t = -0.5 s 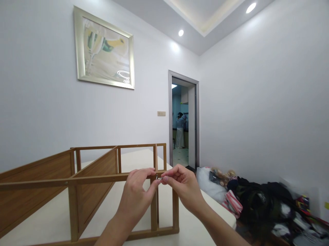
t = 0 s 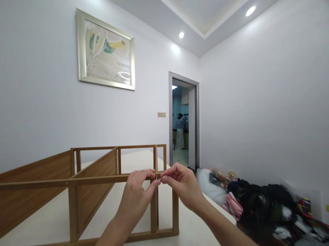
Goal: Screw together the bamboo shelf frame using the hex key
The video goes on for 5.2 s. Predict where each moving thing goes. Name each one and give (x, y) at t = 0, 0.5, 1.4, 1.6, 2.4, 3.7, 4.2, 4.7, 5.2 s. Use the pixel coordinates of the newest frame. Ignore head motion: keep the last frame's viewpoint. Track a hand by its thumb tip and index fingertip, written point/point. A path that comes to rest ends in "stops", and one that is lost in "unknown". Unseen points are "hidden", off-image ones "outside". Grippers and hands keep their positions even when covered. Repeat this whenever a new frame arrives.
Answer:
metal hex key: (159, 179) (159, 177) (158, 177) (156, 177) (160, 176) (161, 179) (161, 178) (146, 213) outside
bamboo shelf frame: (90, 191) (90, 192) (91, 192) (91, 192) (91, 191) (92, 192) (91, 191) (96, 197) (96, 197)
left hand: (157, 178)/(155, 178) (156, 178)/(155, 181) (156, 178)/(156, 182) (156, 177)/(156, 181) (156, 177)/(155, 181) (157, 178)/(158, 180) (157, 179)/(157, 180) (130, 203)/(139, 195) outside
right hand: (161, 177)/(165, 176) (161, 176)/(164, 177) (162, 172)/(158, 176) (161, 175)/(155, 176) (168, 174)/(165, 179) (171, 178)/(165, 182) (165, 176)/(164, 182) (157, 208)/(151, 217) outside

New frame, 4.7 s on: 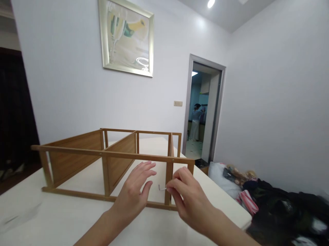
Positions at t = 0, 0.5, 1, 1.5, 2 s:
metal hex key: (162, 189) outside outside hidden hidden
bamboo shelf frame: (121, 166) (121, 166) (121, 166) (122, 169) (144, 161)
left hand: (148, 179)/(156, 174) (92, 204)/(97, 204) (92, 205)/(97, 203) (89, 197)/(96, 188) (92, 196)/(98, 192)
right hand: (171, 187)/(166, 193) outside outside (142, 199)/(140, 201) (175, 184)/(173, 188)

